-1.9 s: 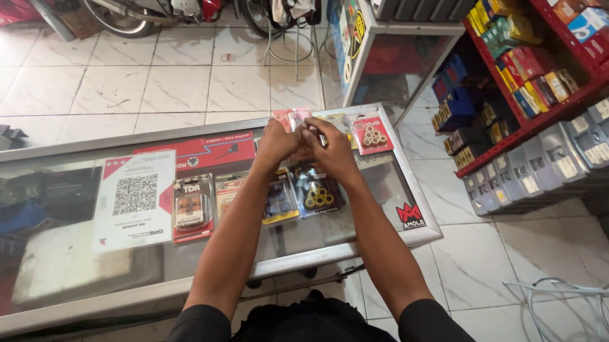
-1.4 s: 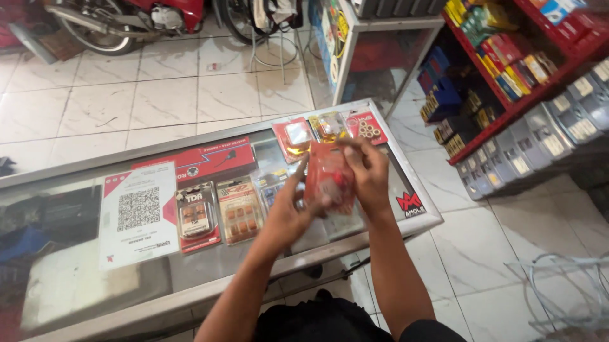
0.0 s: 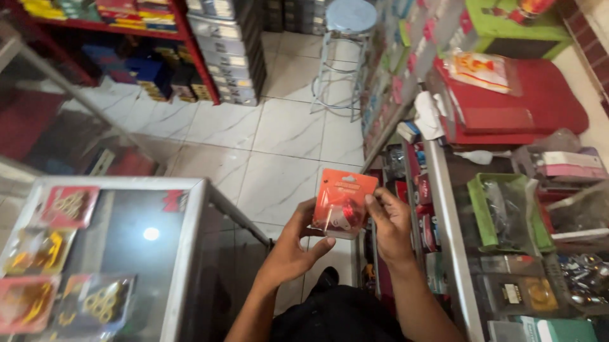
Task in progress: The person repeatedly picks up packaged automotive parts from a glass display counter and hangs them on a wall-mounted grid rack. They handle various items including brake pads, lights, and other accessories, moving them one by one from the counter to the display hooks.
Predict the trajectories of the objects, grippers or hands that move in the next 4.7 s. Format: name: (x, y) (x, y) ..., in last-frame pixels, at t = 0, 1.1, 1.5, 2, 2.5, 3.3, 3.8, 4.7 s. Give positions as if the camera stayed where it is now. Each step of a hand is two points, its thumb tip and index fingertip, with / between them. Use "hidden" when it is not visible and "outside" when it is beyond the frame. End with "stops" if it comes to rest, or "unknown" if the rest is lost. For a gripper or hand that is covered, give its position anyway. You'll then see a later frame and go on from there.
red blister pack with red cap: (343, 202) (604, 184) outside outside outside outside outside outside
left hand: (333, 239)/(324, 199) outside outside outside outside outside outside outside
right hand: (369, 196)/(362, 203) outside outside outside outside outside outside outside

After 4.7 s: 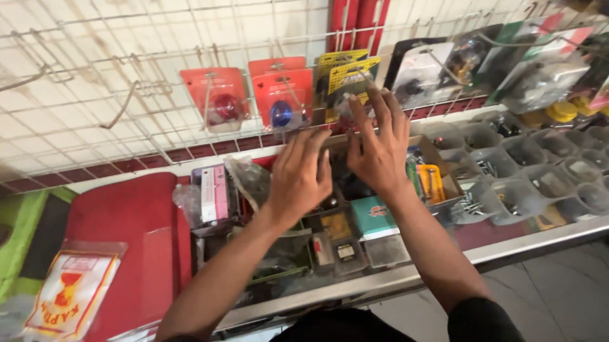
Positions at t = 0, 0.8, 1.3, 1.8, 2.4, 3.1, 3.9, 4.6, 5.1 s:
left hand: (324, 158)/(324, 132) (365, 131)/(350, 107) (380, 145)/(362, 127) (414, 129)/(432, 106) (404, 138)/(429, 111) (422, 215)/(430, 200) (572, 70)/(587, 46) (571, 62)/(572, 54) (564, 91)/(578, 63)
right hand: (357, 135)/(354, 99) (388, 121)/(387, 92) (403, 130)/(404, 95) (464, 110)/(465, 81) (465, 114)/(475, 86) (516, 141)/(531, 122) (524, 116)/(532, 89) (495, 96)/(517, 64) (525, 109)/(536, 81)

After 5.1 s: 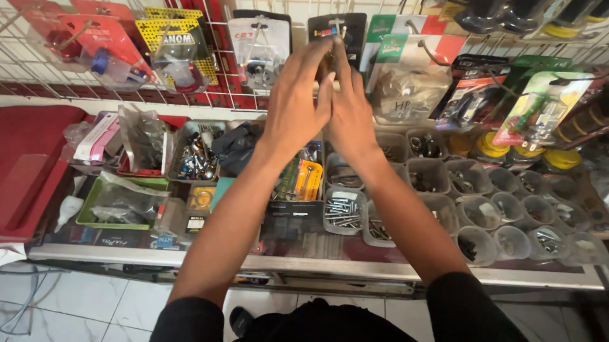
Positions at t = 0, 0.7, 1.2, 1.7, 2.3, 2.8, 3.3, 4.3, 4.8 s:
left hand: (328, 79)/(328, 42) (331, 78)/(338, 55) (334, 73)/(344, 49) (304, 153)/(299, 128) outside outside unknown
right hand: (324, 97)/(321, 62) (408, 119)/(392, 78) (403, 122)/(399, 78) (333, 214)/(328, 190) outside outside outside unknown

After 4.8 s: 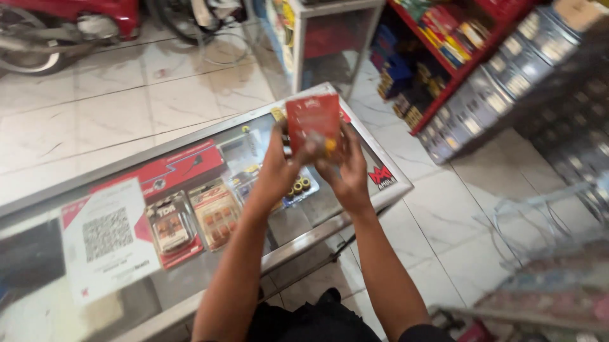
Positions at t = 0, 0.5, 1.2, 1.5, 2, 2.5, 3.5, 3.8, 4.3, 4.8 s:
red blister pack with gold cap: (316, 127) (395, 290) outside outside outside outside hidden hidden hidden hidden
left hand: (313, 146)/(295, 121) (393, 257)/(396, 253) outside outside outside outside unknown
right hand: (317, 165)/(338, 120) (377, 328)/(432, 285) outside outside outside outside unknown

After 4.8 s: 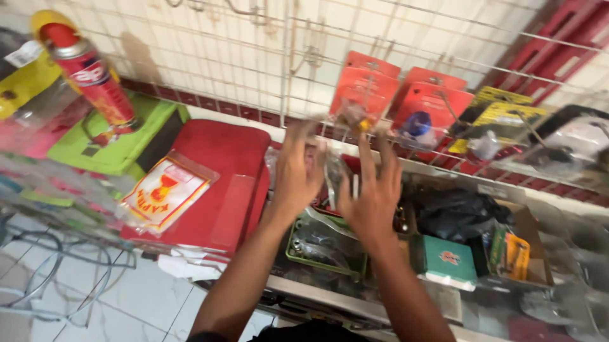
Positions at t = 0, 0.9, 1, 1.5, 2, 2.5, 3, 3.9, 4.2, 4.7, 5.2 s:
left hand: (322, 146)/(318, 122) outside outside outside unknown
right hand: (344, 172)/(364, 136) outside outside outside outside unknown

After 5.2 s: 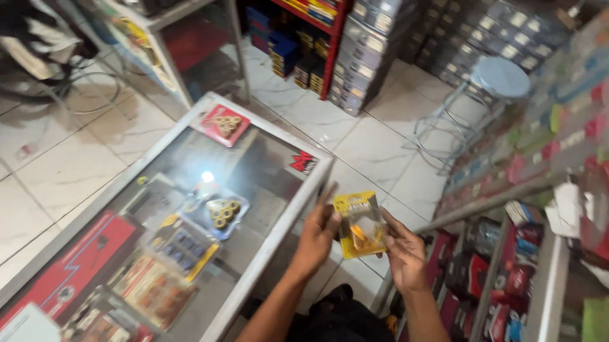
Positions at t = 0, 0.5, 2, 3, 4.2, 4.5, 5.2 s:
yellow blister pack with gold cap: (361, 224) (506, 214) outside outside outside outside outside
left hand: (339, 215)/(335, 185) (484, 191)/(487, 180) outside outside outside outside outside
right hand: (387, 240)/(383, 210) (501, 244)/(517, 211) outside outside outside outside outside

